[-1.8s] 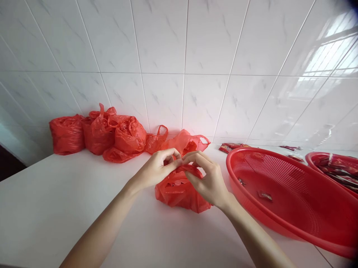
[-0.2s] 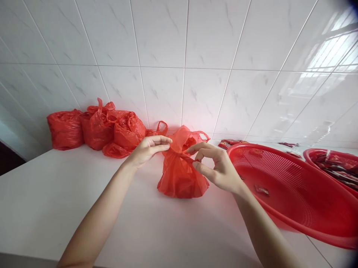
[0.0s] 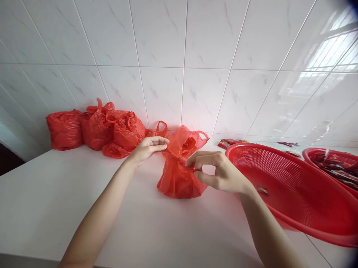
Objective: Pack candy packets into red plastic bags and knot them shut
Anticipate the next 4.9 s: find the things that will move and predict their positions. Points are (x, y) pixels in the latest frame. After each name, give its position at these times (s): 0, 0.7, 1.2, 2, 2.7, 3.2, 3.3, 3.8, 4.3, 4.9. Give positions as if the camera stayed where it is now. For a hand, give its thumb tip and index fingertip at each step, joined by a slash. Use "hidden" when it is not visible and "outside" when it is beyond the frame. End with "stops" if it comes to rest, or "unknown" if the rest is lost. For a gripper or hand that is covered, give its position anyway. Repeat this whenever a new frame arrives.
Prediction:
filled red plastic bag: (181, 177) (184, 174) hidden (181, 187) (186, 180) (186, 183) (186, 182) (186, 180) (177, 174) (197, 183)
left hand: (168, 147)/(169, 143) (167, 140)/(166, 138) (189, 155)/(187, 152) (170, 137)/(167, 133) (185, 163)/(186, 161) (184, 159)/(185, 159) (183, 156)/(183, 160) (181, 150)/(178, 157) (176, 152)/(169, 158) (192, 166)/(191, 144)
right hand: (199, 173)/(201, 181) (207, 152)/(207, 161) (185, 164)/(187, 152) (176, 168)/(178, 173) (187, 154)/(180, 163) (181, 170)/(181, 167) (184, 167)/(182, 166) (186, 164)/(182, 167) (182, 177)/(191, 187) (189, 154)/(187, 160)

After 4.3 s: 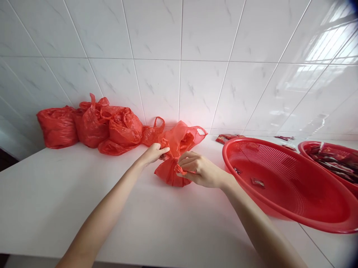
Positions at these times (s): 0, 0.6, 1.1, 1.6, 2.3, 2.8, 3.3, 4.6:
filled red plastic bag: (172, 170) hidden (178, 183) (119, 177) (41, 170) stops
red plastic bag: hidden hidden hidden (186, 144) (186, 144) (177, 141) (178, 140) (192, 242)
left hand: (174, 148)/(167, 154) (189, 161)/(188, 139) (174, 154)/(170, 166) unknown
right hand: (180, 173)/(189, 182) (186, 149)/(184, 156) (198, 150)/(194, 143) (220, 146)/(216, 141) (184, 217)/(177, 209) (184, 216)/(178, 208) (188, 210)/(181, 198) (179, 150)/(179, 142)

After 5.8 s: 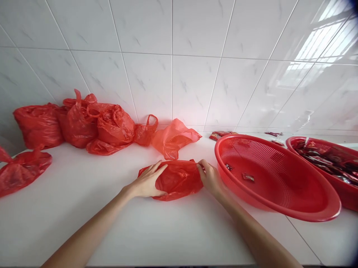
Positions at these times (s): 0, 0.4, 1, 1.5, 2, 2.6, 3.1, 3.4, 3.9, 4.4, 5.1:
red plastic bag: (176, 179) (170, 178) (184, 176) (169, 168) (167, 160) (175, 154) (163, 162) (185, 182) (177, 191) (182, 189) (179, 187)
left hand: (166, 194)/(167, 165) (165, 193)/(165, 164) (164, 178)/(168, 176) (151, 157)/(154, 156) (148, 151)/(157, 150) (146, 166)/(148, 153) (183, 181)/(192, 180) (182, 180)/(171, 189) (167, 192)/(157, 199) (162, 188)/(156, 192) (166, 185)/(163, 192)
right hand: (199, 164)/(198, 170) (185, 175)/(184, 165) (200, 159)/(199, 162) (189, 176)/(187, 162) (173, 180)/(172, 171) (187, 167)/(191, 153) (194, 165)/(187, 161) (212, 181)/(192, 181) (203, 179)/(196, 187) (212, 201)/(210, 208) (195, 183)/(191, 185)

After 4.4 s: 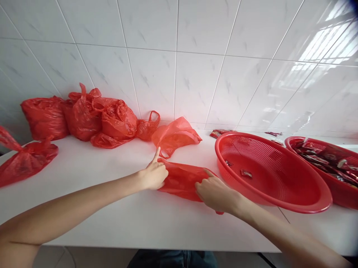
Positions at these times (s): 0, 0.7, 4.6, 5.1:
left hand: (163, 180)/(158, 184) (167, 178)/(164, 184) (204, 240)/(205, 239) (203, 241)/(204, 240)
right hand: (211, 193)/(209, 200) (195, 177)/(191, 178) (230, 172)/(228, 169) unknown

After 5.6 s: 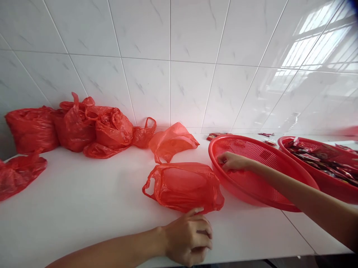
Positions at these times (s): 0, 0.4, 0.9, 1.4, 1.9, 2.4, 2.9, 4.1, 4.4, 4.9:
dark candy packet: (214, 163) (206, 159) (186, 176) (185, 177) (184, 180) (178, 178) (182, 175) (183, 173) (182, 175) (181, 176)
left hand: (208, 252)/(210, 250) (207, 250)/(211, 249) (202, 239)/(206, 238) (179, 190)/(189, 191) (179, 185)/(183, 170) (178, 182)/(182, 171) (181, 176)/(183, 175) (182, 176)/(183, 180) (181, 176)/(181, 183) (179, 174)/(181, 178)

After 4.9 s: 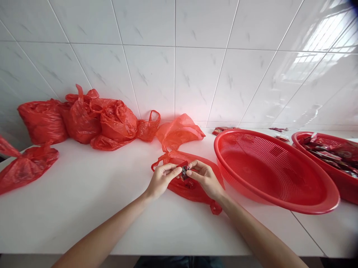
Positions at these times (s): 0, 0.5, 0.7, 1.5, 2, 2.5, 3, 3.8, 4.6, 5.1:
small red and white candy packet: (189, 185) (189, 185) (189, 185) (189, 185) (189, 185) (187, 179) (184, 177) (182, 166) (185, 165) (185, 166)
left hand: (182, 169)/(184, 173) (184, 172)/(185, 172) (185, 174)/(188, 170) (185, 183)/(188, 183) (181, 182)/(183, 176) (184, 183)/(189, 178) (183, 181)/(187, 178) (182, 167)/(181, 163) (181, 168)/(182, 164) (183, 169)/(184, 167)
right hand: (189, 172)/(189, 170) (188, 171)/(190, 172) (191, 168)/(193, 169) (192, 165)/(194, 166) (193, 165)/(193, 166) (192, 166)/(194, 167) (191, 169)/(190, 163) (186, 169)/(186, 169) (190, 165)/(188, 171) (190, 165)/(189, 172)

